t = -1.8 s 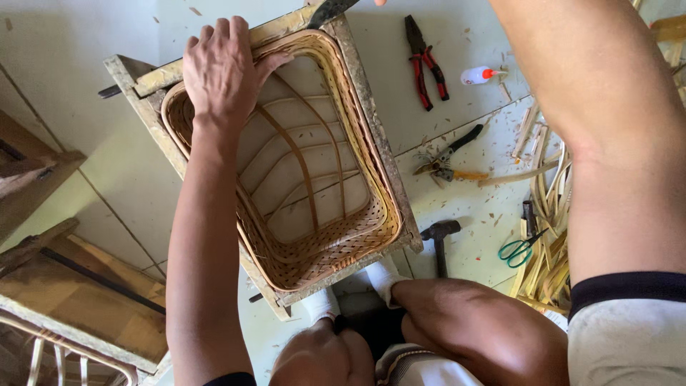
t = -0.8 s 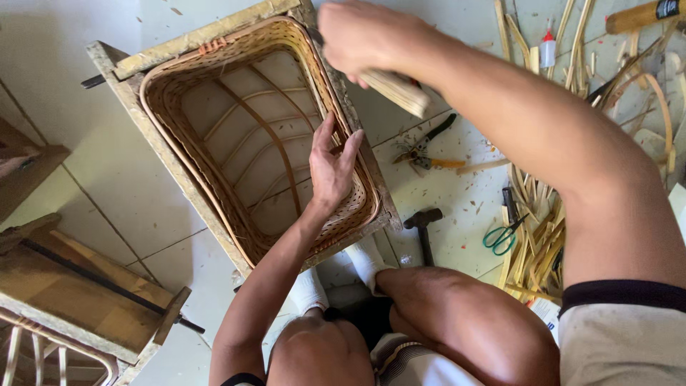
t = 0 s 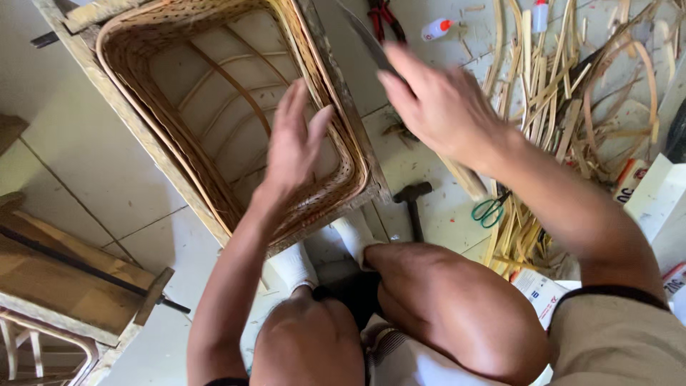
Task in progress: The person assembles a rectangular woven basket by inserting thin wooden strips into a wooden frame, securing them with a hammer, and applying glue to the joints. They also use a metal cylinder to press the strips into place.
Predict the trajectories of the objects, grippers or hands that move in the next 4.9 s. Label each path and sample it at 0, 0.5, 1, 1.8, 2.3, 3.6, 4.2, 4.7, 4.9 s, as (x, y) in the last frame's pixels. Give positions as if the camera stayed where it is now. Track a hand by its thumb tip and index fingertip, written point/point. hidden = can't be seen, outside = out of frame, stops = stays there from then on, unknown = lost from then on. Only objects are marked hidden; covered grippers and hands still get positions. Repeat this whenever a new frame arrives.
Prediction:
rectangular woven basket in wooden frame: (234, 107) (234, 107) (234, 107) (234, 107) (242, 123) (261, 116) (275, 214) (288, 184) (288, 184)
knife with dark blade and wooden handle: (413, 102) (406, 130) (400, 107) hidden hidden hidden hidden hidden hidden
left hand: (329, 122)/(302, 90) (303, 237)/(297, 208) (302, 235)/(294, 208) (296, 237)/(292, 210) (304, 246)/(301, 219) (211, 154)/(176, 149) outside outside outside
right hand: (395, 87)/(393, 66) (396, 145)/(398, 112) (399, 122)/(397, 99) (376, 71)/(373, 49) (318, 48)/(317, 68) (324, 81)/(335, 66) (359, 321)/(346, 310) (325, 243)/(308, 237) (321, 239)/(300, 236)

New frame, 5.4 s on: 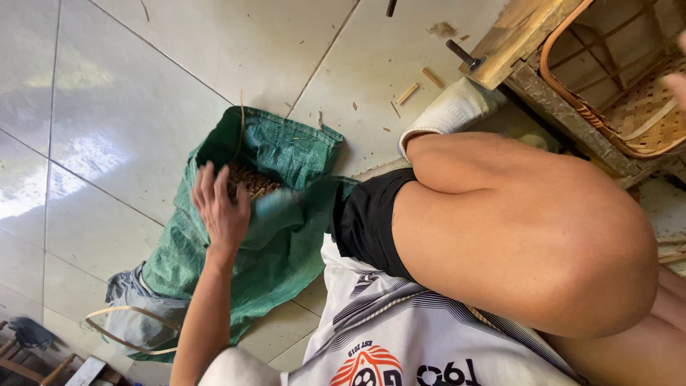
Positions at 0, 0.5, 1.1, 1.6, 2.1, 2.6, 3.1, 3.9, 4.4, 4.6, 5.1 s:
green woven sack of strips: (244, 220) (249, 209) (246, 212) (258, 183) (257, 135) (250, 150) (301, 64) stops
long thin rattan strip: hidden hidden hidden hidden (266, 102) (266, 102) (277, 81) (425, 23) (551, 100) (555, 141) (544, 173)
left hand: (246, 185)/(223, 165) (256, 147)/(240, 144) (205, 143)/(207, 151) (181, 110)/(194, 116) (324, 164)/(305, 152) (252, 192)/(244, 184) (278, 88)/(278, 80) outside (319, 60)/(333, 55) (287, 12)/(281, 11) outside
right hand: (599, 112)/(612, 77) (600, 119)/(616, 79) (604, 124)/(621, 84) (606, 114)/(621, 71) (618, 116)/(635, 73) (584, 135)/(593, 100) (596, 127)/(607, 90) outside unknown

